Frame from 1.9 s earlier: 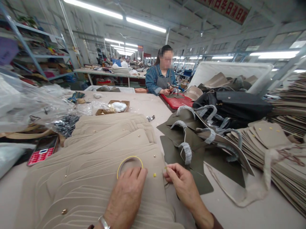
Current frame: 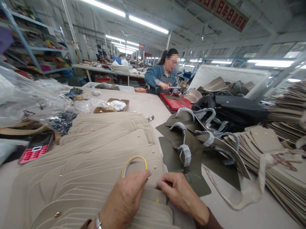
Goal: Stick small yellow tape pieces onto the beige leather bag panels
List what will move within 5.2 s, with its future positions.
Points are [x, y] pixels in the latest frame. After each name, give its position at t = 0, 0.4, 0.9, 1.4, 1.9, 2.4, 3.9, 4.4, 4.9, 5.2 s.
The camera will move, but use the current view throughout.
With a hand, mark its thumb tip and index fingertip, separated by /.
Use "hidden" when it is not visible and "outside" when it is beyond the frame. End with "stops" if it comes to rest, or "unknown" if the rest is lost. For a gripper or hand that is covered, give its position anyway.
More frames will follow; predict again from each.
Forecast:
yellow tape roll: [135, 170] [138, 178] [135, 176] [133, 175] [132, 176] [132, 177] [132, 177] [132, 177] [136, 176] [136, 174]
small yellow tape piece: hidden [150, 183] [153, 175] [155, 169] [155, 169] [155, 169] [156, 184] stops
left hand: [144, 182]/[152, 179] [148, 187]/[154, 170] [142, 187]/[149, 195] [139, 186]/[145, 189] [137, 188]/[146, 188] [136, 187]/[145, 189] [136, 187]/[145, 189] [138, 188]/[145, 192] [148, 186]/[152, 168] [147, 184]/[151, 182]
right hand: [161, 183]/[161, 192] [157, 185]/[151, 183] [155, 181]/[154, 188] [156, 168]/[157, 173] [156, 168]/[155, 165] [158, 167]/[157, 168] [158, 167]/[159, 170] [157, 173]/[155, 177] [154, 182]/[149, 178] [156, 182]/[152, 188]

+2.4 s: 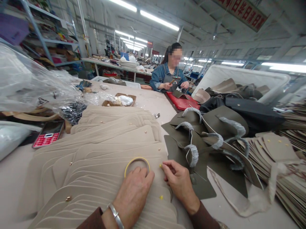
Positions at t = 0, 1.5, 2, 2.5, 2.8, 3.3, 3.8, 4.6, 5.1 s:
yellow tape roll: [137, 172] [137, 171] [137, 171] [144, 170] [143, 169] [136, 162] [135, 164] [136, 168] [140, 165]
small yellow tape piece: [161, 165] [162, 180] [162, 180] [162, 180] [162, 180] [162, 180] [162, 180] hidden hidden
small yellow tape piece: hidden hidden hidden [156, 175] [156, 176] [161, 164] hidden hidden hidden
left hand: [141, 182]/[149, 185] [141, 182]/[149, 184] [144, 183]/[150, 187] [155, 182]/[160, 165] [154, 179]/[157, 178] [145, 174]/[149, 180] [142, 174]/[148, 175] [141, 179]/[148, 182] [152, 176]/[156, 159]
right hand: [164, 164]/[162, 166] [164, 164]/[164, 167] [162, 170]/[159, 174] [161, 179]/[156, 174] [162, 179]/[158, 184] [161, 163]/[161, 168] [159, 165]/[157, 170] [160, 164]/[157, 168] [162, 171]/[158, 167]

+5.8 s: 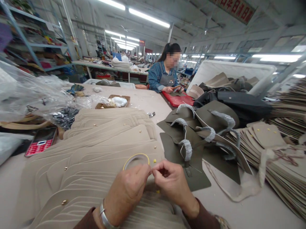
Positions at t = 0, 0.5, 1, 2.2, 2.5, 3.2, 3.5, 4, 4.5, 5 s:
yellow tape roll: [136, 168] [136, 172] [136, 182] [135, 185] [136, 183] [130, 157] [137, 164] [141, 169] [142, 165] [135, 163]
small yellow tape piece: hidden hidden [160, 182] [159, 184] [158, 185] [160, 189] [160, 189] hidden hidden hidden
left hand: [147, 175]/[149, 183] [146, 179]/[151, 183] [139, 198]/[148, 201] [141, 196]/[148, 201] [140, 195]/[148, 200] [140, 167]/[144, 167] [146, 170]/[151, 163] [152, 178]/[156, 170] [152, 171]/[153, 177] [146, 167]/[150, 165]
right hand: [156, 169]/[154, 174] [161, 166]/[161, 170] [161, 184]/[161, 186] [160, 186]/[158, 185] [163, 189]/[161, 192] [164, 174]/[161, 175] [165, 168]/[163, 163] [160, 176]/[155, 181] [165, 163]/[165, 167] [166, 159]/[166, 163]

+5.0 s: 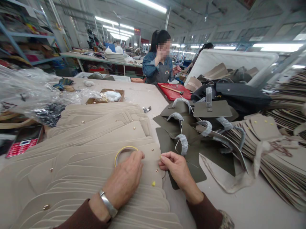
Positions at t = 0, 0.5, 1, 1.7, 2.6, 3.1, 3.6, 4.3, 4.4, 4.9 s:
yellow tape roll: [127, 160] [127, 169] [128, 169] [133, 167] [135, 167] [130, 163] [129, 164] [118, 151] [118, 151] [126, 164]
left hand: [140, 164]/[144, 162] [136, 176]/[140, 179] [136, 177]/[141, 180] [140, 176]/[153, 161] [141, 173]/[145, 181] [135, 174]/[143, 176] [136, 174]/[142, 176] [130, 155]/[132, 158] [130, 155]/[132, 158] [134, 171]/[138, 177]
right hand: [160, 155]/[160, 158] [160, 173]/[158, 177] [161, 171]/[161, 173] [156, 169]/[152, 170] [152, 156]/[155, 162] [151, 154]/[151, 159] [153, 153]/[154, 155] [159, 151]/[157, 149] [158, 152]/[156, 149] [158, 158]/[155, 155]

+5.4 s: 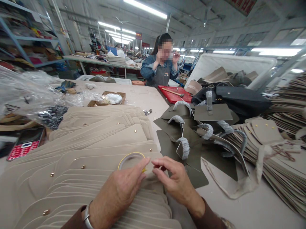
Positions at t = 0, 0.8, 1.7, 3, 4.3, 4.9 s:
yellow tape roll: [131, 167] [131, 167] [134, 165] [134, 168] [135, 177] [135, 182]
small yellow tape piece: [144, 170] hidden hidden hidden [157, 161] [157, 161]
small yellow tape piece: hidden hidden hidden [147, 169] hidden [159, 188]
left hand: [143, 175]/[149, 162] [140, 173]/[144, 183] [141, 176]/[146, 178] [145, 174]/[151, 159] [145, 186]/[148, 194] [141, 201]/[148, 206]
right hand: [156, 170]/[152, 165] [149, 171]/[150, 176] [155, 160]/[156, 166] [155, 170]/[151, 167] [162, 177]/[165, 182] [163, 192]/[163, 198]

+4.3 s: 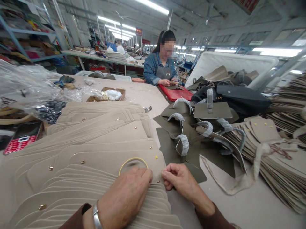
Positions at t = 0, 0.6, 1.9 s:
left hand: [143, 182]/[147, 189] [140, 196]/[147, 200] [139, 185]/[144, 191]
right hand: [161, 173]/[164, 178] [162, 187]/[162, 194] [160, 184]/[158, 190]

